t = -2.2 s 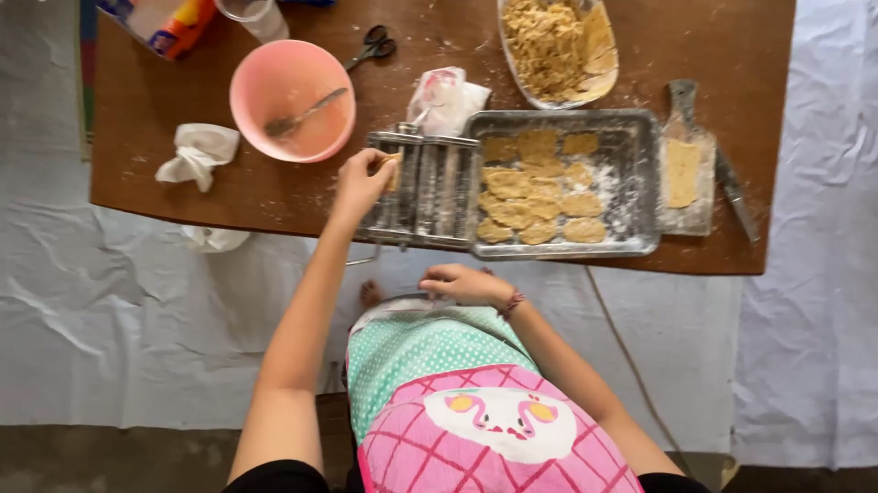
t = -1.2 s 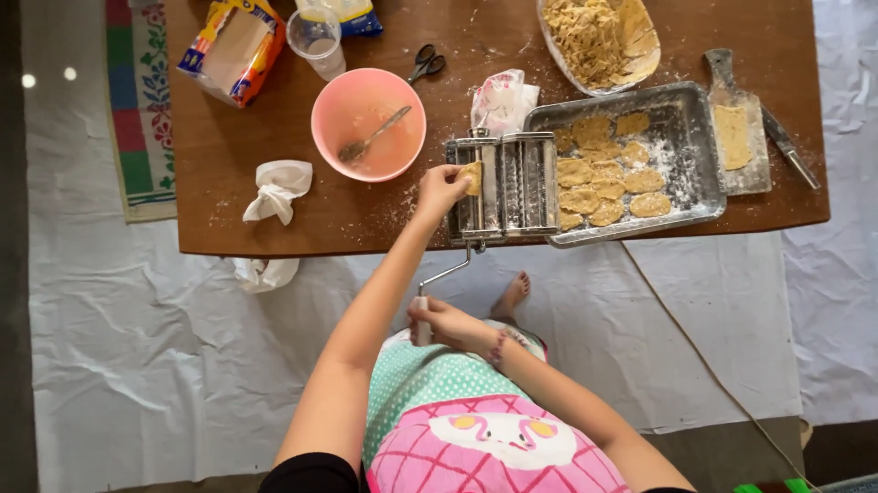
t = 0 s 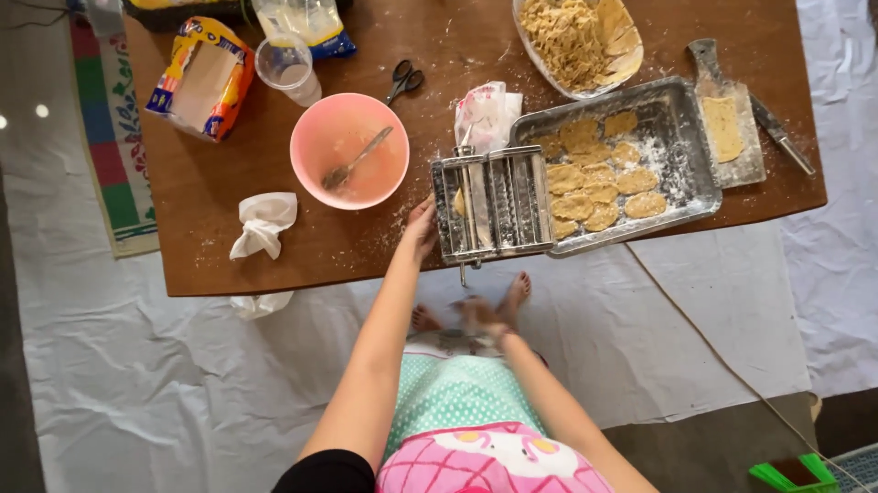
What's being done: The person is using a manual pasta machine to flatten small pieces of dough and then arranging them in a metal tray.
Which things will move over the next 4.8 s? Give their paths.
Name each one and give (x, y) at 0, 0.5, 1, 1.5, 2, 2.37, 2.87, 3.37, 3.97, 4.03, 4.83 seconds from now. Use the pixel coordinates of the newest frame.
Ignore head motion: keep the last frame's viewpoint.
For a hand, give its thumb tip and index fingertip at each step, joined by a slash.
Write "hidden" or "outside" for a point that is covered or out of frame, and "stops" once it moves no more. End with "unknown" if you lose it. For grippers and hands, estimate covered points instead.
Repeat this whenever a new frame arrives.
flattened oval dough piece: (458, 203) (422, 208) (413, 207) (440, 191) (446, 179) (448, 177) (433, 187) (432, 196) (436, 205) (437, 204) (451, 205)
pasta machine crank with white handle: (468, 294) (515, 297) (402, 310) (481, 304) (482, 305) (484, 305) (503, 299) (401, 307) (428, 299) (412, 304) (467, 299)
left hand: (443, 192)/(442, 198) (409, 189)/(412, 198) (396, 179)/(403, 193) (432, 153)/(431, 170) (445, 147)/(440, 166) (448, 144)/(440, 165) (425, 156)/(425, 173) (415, 185)/(413, 192) (437, 196)/(444, 199) (437, 197)/(445, 201) (431, 213)/(431, 192)
right hand: (459, 300)/(459, 303) (505, 320)/(509, 319) (374, 329)/(380, 330) (468, 323)/(473, 324) (468, 323)/(472, 326) (468, 323)/(474, 326) (493, 315)/(497, 316) (388, 326)/(398, 321) (425, 313)/(408, 311) (395, 330)/(396, 322) (462, 308)/(462, 308)

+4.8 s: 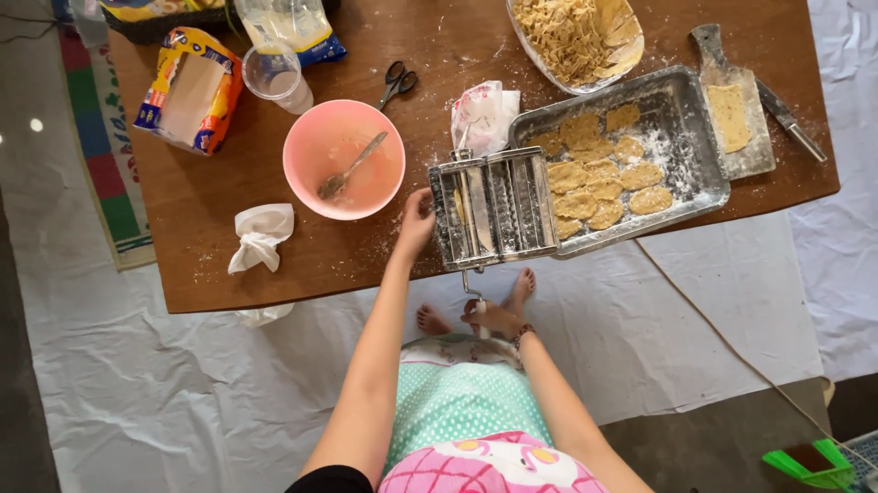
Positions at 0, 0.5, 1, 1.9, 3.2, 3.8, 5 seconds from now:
flattened oval dough piece: (458, 205) (456, 207) (419, 224) (438, 260) (691, 217) (661, 200) (705, 245)
pasta machine crank with white handle: (477, 300) (468, 303) (415, 331) (475, 306) stops
left hand: (438, 215)/(437, 193) (446, 221)/(445, 195) (433, 218)/(424, 226) (438, 251)/(450, 254) (662, 211)/(656, 185) (637, 179)/(669, 179) (741, 243)/(725, 255)
right hand: (473, 310)/(473, 310) (446, 320)/(453, 317) (393, 372)/(398, 369) (464, 313)/(482, 295) (737, 213)/(733, 205) (684, 225)/(677, 227) (703, 220)/(695, 208)

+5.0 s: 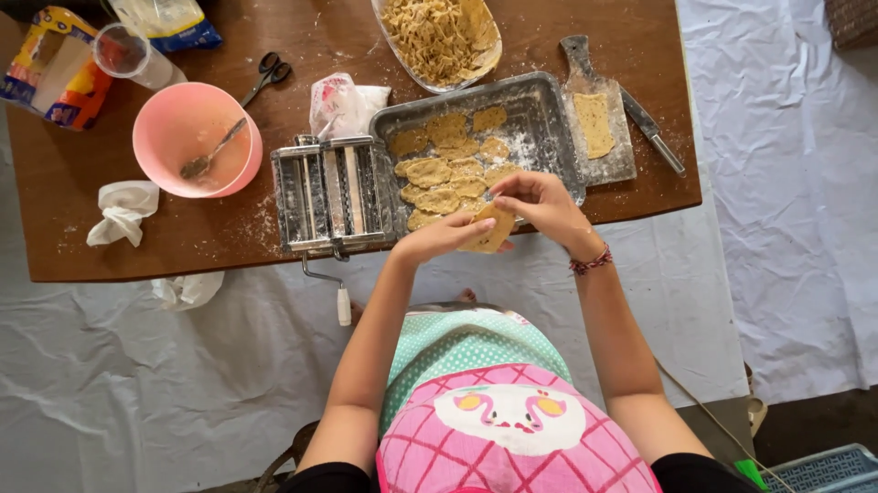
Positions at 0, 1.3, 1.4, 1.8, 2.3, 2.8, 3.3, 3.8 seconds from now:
flattened oval dough piece: (491, 227) (276, 166) (275, 165) (281, 166) (270, 164) (273, 167) (285, 181) (302, 182)
pasta machine crank with white handle: (342, 290) (355, 281) (352, 280) (350, 282) (349, 280) (301, 280) (361, 283) (242, 304)
left hand: (511, 225)/(511, 238) (249, 160)/(258, 137) (250, 160)/(259, 138) (254, 157)/(264, 136) (236, 156)/(254, 136) (240, 154)/(259, 135) (257, 183)/(262, 178) (293, 190)/(298, 176)
right hand: (492, 204)/(488, 192) (347, 288)/(365, 283) (342, 288)/(359, 285) (344, 287)/(352, 286) (341, 287)/(347, 286) (270, 318)/(269, 308) (347, 316)/(356, 300) (217, 335)/(230, 338)

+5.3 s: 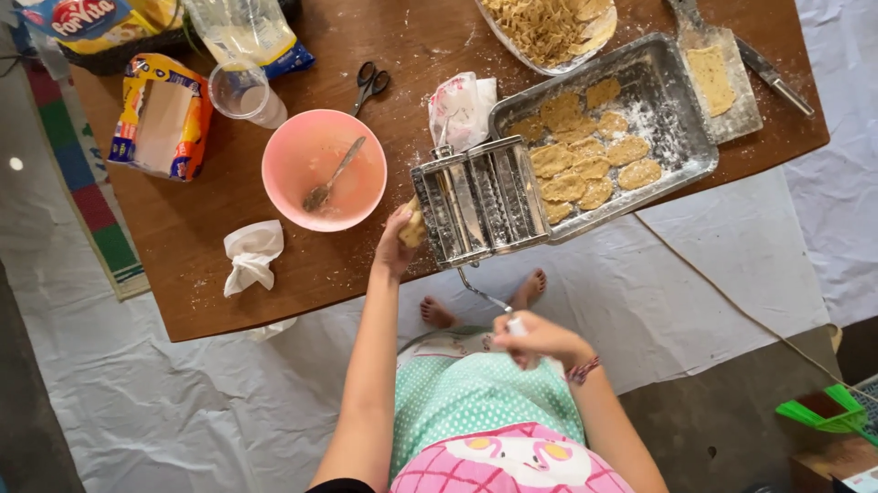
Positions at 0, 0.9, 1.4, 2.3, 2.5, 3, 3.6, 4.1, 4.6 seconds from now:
flattened oval dough piece: (413, 225) (457, 257) (653, 238) (852, 133) (850, 117) (839, 98) outside outside outside
pasta machine crank with white handle: (506, 314) (476, 299) stops
left hand: (410, 214)/(407, 213) (449, 262)/(449, 253) (642, 241)/(622, 243) (811, 173)/(813, 132) (813, 147)/(802, 140) (768, 143)/(752, 147) (665, 88)/(663, 73) (663, 86)/(662, 69) (678, 84)/(664, 73)
right hand: (492, 340)/(501, 341) (498, 253)/(482, 270) (650, 226)/(649, 225) (835, 147)/(847, 140) (836, 121)/(845, 112) (876, 84)/(872, 78) outside outside outside

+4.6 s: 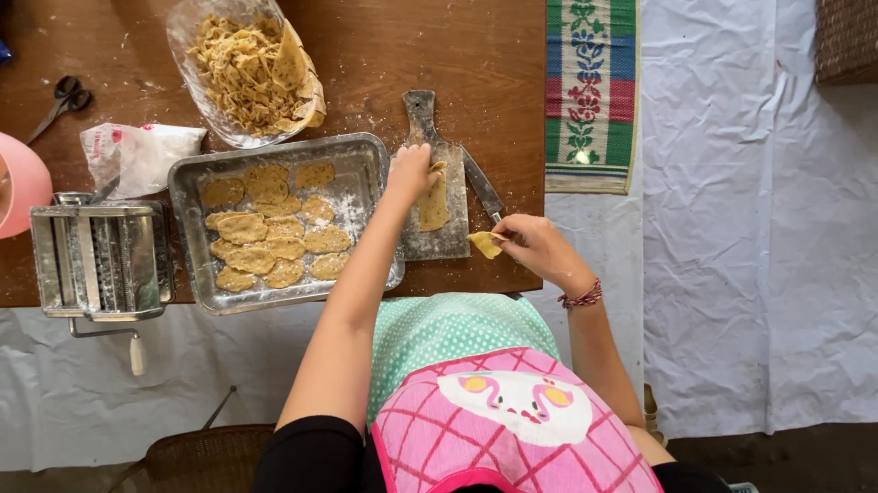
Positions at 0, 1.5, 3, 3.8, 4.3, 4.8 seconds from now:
flattened oval dough piece: (484, 244) (444, 173) stops
flattened rectangular dough piece: (432, 199) (405, 211) (418, 198) (419, 215) (420, 196) (410, 185)
left hand: (437, 178)/(426, 163) (413, 210)/(416, 209) (423, 203)/(425, 200) (420, 196)/(420, 192) (413, 153)/(410, 144) (156, 148)/(147, 136)
right hand: (497, 247)/(493, 240) (449, 148)/(448, 142) (425, 190)/(423, 165) (422, 207)/(429, 199) (424, 164)/(423, 147) (430, 201)/(430, 199)

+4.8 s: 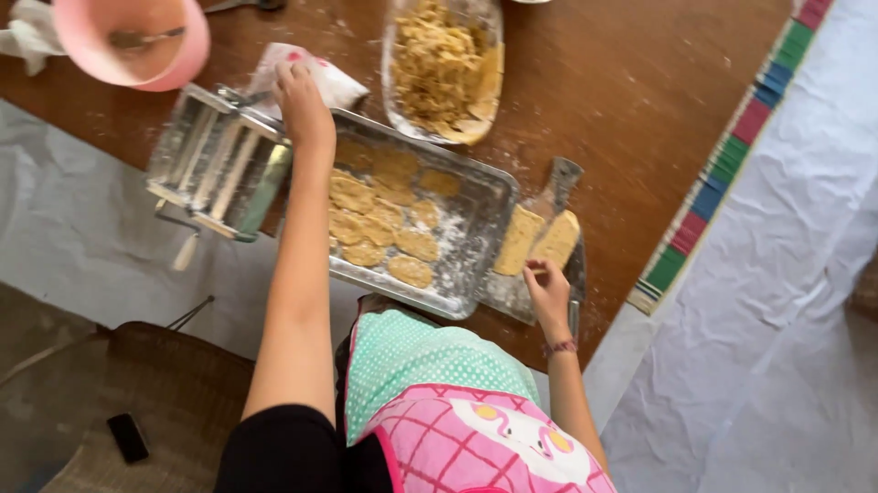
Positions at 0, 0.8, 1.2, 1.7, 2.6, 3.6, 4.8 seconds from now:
left hand: (312, 86)/(312, 72) (333, 97)/(325, 86) (305, 95)/(308, 84) (503, 209)/(505, 206) (546, 225)/(547, 227) (554, 263)/(558, 227) (560, 224)/(562, 205)
right hand: (525, 266)/(525, 263) (504, 251)/(509, 248) (515, 254)/(519, 251) (541, 290)/(544, 285) (570, 328)/(573, 322) (575, 329)/(571, 325) (552, 327)/(567, 318)

